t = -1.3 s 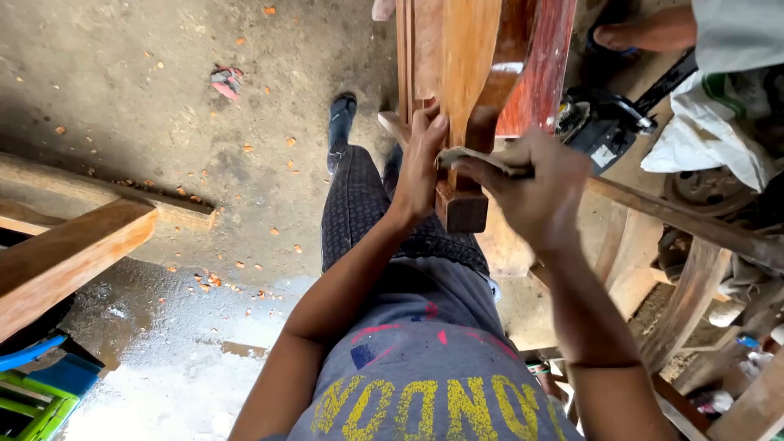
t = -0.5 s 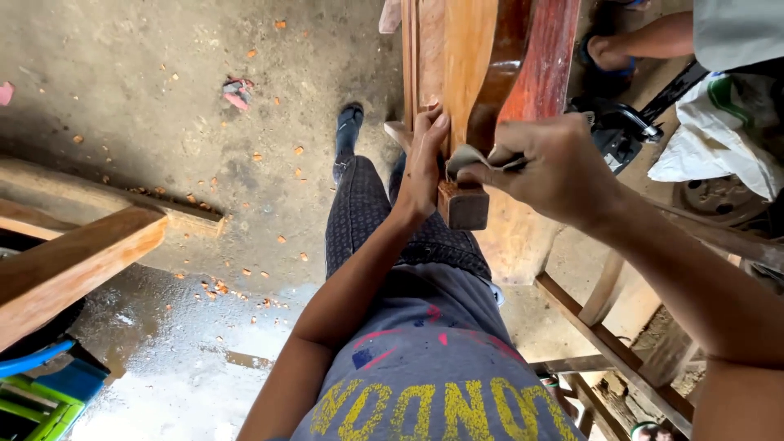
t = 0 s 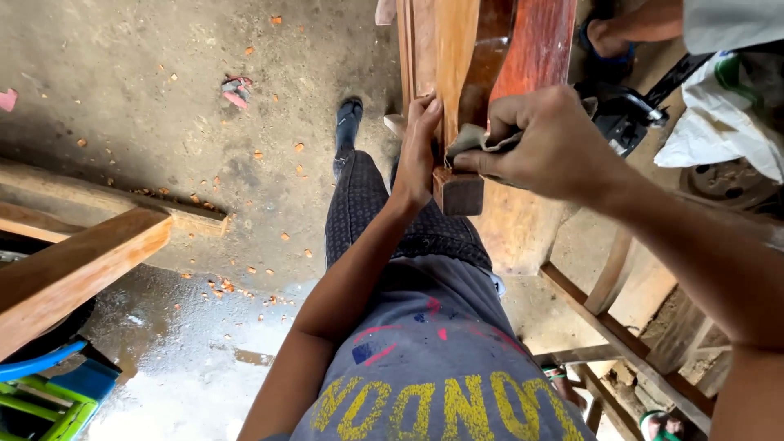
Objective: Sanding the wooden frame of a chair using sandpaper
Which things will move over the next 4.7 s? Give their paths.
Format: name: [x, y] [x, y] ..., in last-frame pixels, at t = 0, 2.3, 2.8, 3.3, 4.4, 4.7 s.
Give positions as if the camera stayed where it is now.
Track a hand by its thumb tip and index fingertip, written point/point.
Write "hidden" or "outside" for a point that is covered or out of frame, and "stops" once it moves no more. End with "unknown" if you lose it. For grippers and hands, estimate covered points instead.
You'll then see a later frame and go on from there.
folded gray sandpaper: [472, 141] [487, 102] [478, 81] [500, 68] [483, 95] [489, 52]
wooden chair with red seat: [490, 74] hidden hidden [531, 5] [507, 35] [512, 21]
right hand: [462, 160]/[510, 152] [455, 116]/[507, 131] [460, 96]/[497, 96] [484, 70]/[516, 80] [483, 129]/[480, 97] [503, 95]/[495, 71]

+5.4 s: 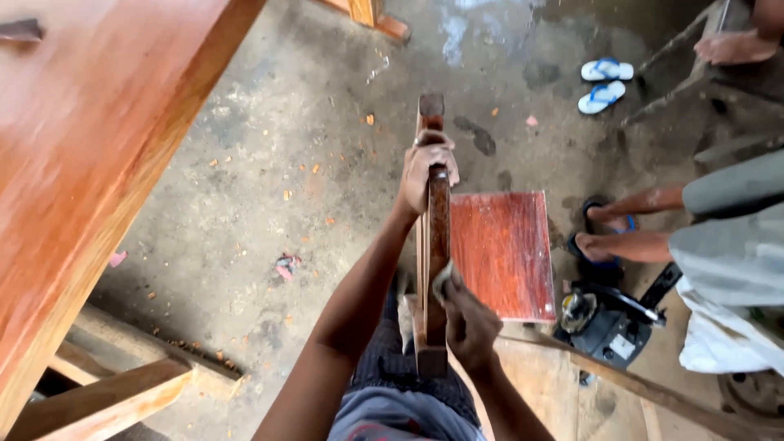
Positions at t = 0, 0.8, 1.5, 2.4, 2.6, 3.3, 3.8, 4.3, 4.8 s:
folded gray sandpaper: [443, 282] [441, 295] [439, 284] [449, 288] [446, 305] [451, 272] [455, 208] [463, 186] [457, 211]
wooden chair with red seat: [458, 251] [477, 242] [485, 247] [479, 245] [479, 239] [483, 231] [496, 240] [497, 231] [492, 227]
left hand: [437, 148]/[455, 181] [434, 141]/[454, 173] [428, 144]/[451, 172] [430, 143]/[451, 178] [431, 143]/[453, 175] [437, 143]/[455, 179] [438, 144]/[452, 178] [431, 139]/[435, 102] [426, 140]/[428, 106]
right hand: [451, 303]/[448, 284] [445, 312]/[447, 294] [438, 305]/[445, 287] [427, 289]/[445, 295] [435, 298]/[454, 305] [434, 264]/[457, 278] [440, 192]/[439, 191] [454, 173]/[468, 185] [436, 197]/[450, 229]

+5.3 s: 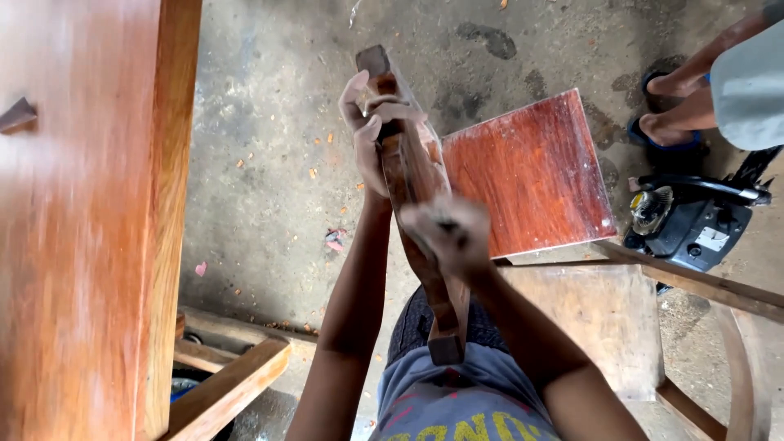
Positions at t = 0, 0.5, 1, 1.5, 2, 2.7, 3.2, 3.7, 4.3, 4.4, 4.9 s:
folded gray sandpaper: [436, 228] [433, 168] [421, 129] [429, 141] [425, 167] [428, 120] [428, 128] [412, 75] [457, 239] [458, 235] [422, 164]
wooden chair with red seat: [472, 190] [490, 201] [487, 189] [484, 181] [477, 171] [483, 170] [474, 189] [461, 186] [471, 187] [468, 178] [474, 209]
left hand: [375, 122]/[367, 81] [377, 120]/[372, 82] [360, 97]/[326, 66] [384, 28]/[368, 26] [379, 28]/[370, 28] [366, 36]/[376, 54] [364, 35]/[379, 51] [367, 40]/[377, 57] [369, 33]/[385, 49] [372, 36]/[386, 52] [376, 35]/[389, 53]
right hand: [406, 219]/[411, 227] [411, 153]/[435, 183] [396, 116]/[434, 136] [402, 129]/[441, 149] [394, 163]/[438, 174] [398, 113]/[440, 124] [401, 118]/[444, 130] [388, 79]/[423, 90] [432, 219]/[450, 230] [440, 205]/[458, 231] [388, 153]/[421, 170]

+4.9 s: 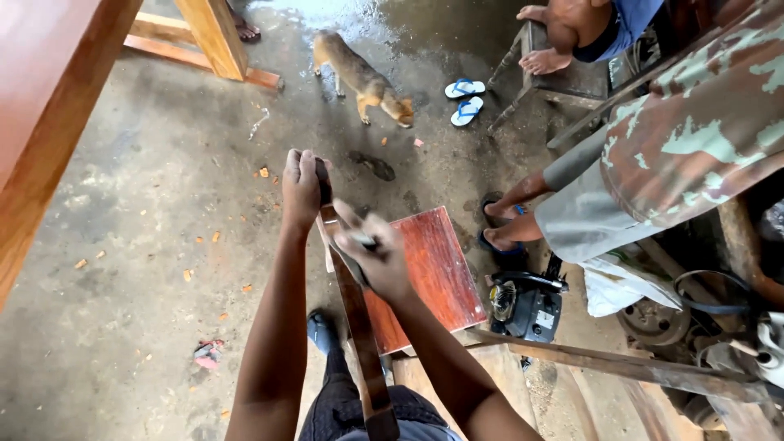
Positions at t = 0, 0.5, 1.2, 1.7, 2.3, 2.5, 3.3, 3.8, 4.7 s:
folded gray sandpaper: [356, 249] [372, 313] [359, 244] [370, 284] [377, 304] [348, 281] [339, 250] [354, 274] [337, 280]
wooden chair with red seat: [386, 294] [375, 276] [377, 298] [362, 301] [335, 297] [330, 296] [325, 286] [324, 279] [328, 266]
left hand: [306, 152]/[314, 166] [307, 152]/[314, 165] [306, 154]/[313, 166] [303, 153]/[314, 165] [301, 156]/[316, 164] [303, 156]/[310, 167] [300, 152]/[308, 165] [298, 154]/[307, 163] [293, 153]/[301, 158]
right hand: [328, 239]/[355, 254] [362, 305]/[371, 303] [347, 234]/[372, 248] [352, 260]/[380, 283] [366, 286]/[375, 294] [335, 259]/[352, 280] [326, 234]/[354, 258] [343, 257]/[357, 277] [322, 259]/[336, 278]

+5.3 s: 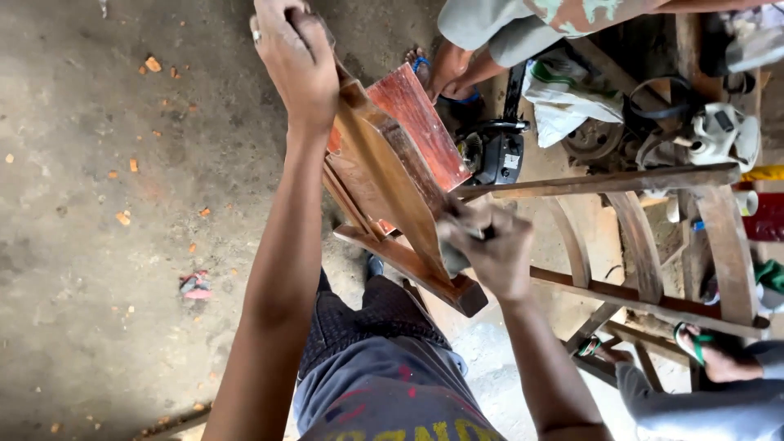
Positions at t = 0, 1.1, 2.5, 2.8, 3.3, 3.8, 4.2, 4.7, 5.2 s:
folded gray sandpaper: [458, 245] [444, 219] [451, 250] [448, 215] [443, 206] [446, 221] [439, 213] [436, 132] [396, 157]
wooden chair with red seat: [392, 172] [433, 185] [446, 195] [442, 199] [450, 201] [444, 198] [444, 193] [432, 199] [406, 212]
left hand: [292, 19]/[305, 26] [391, 107]/[400, 139] [399, 115]/[404, 143] [391, 116]/[401, 144] [402, 112]/[407, 146] [405, 119]/[411, 146] [409, 110]/[414, 143] [445, 186]/[452, 145] [464, 182]/[446, 142]
right hand: [448, 223]/[454, 234] [436, 209]/[436, 195] [439, 240]/[437, 234] [439, 202]/[443, 193] [430, 210]/[428, 177] [439, 222]/[434, 202] [431, 207]/[435, 197] [387, 142]/[417, 77] [507, 297]/[477, 256]

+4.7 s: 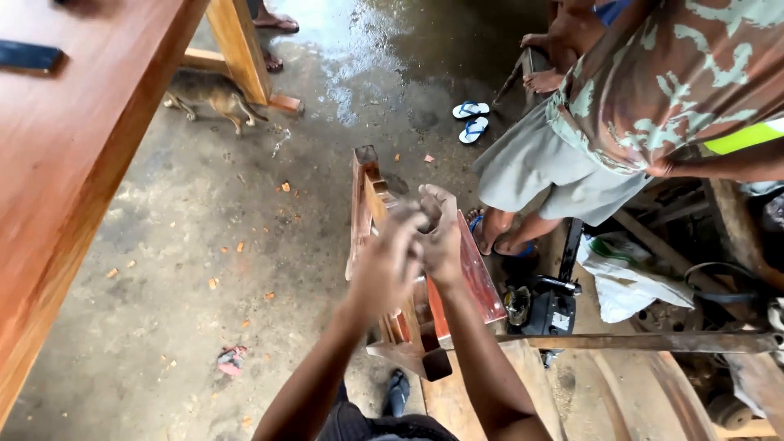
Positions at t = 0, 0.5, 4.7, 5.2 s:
folded gray sandpaper: [423, 217] [395, 230] [374, 192] [381, 205]
wooden chair with red seat: [423, 276] [392, 267] hidden [405, 265]
left hand: [416, 245]/[421, 215] [441, 258]/[431, 227] [362, 199]/[377, 182] [379, 219]/[380, 201]
right hand: [394, 223]/[424, 190] [453, 350]/[441, 318] unknown

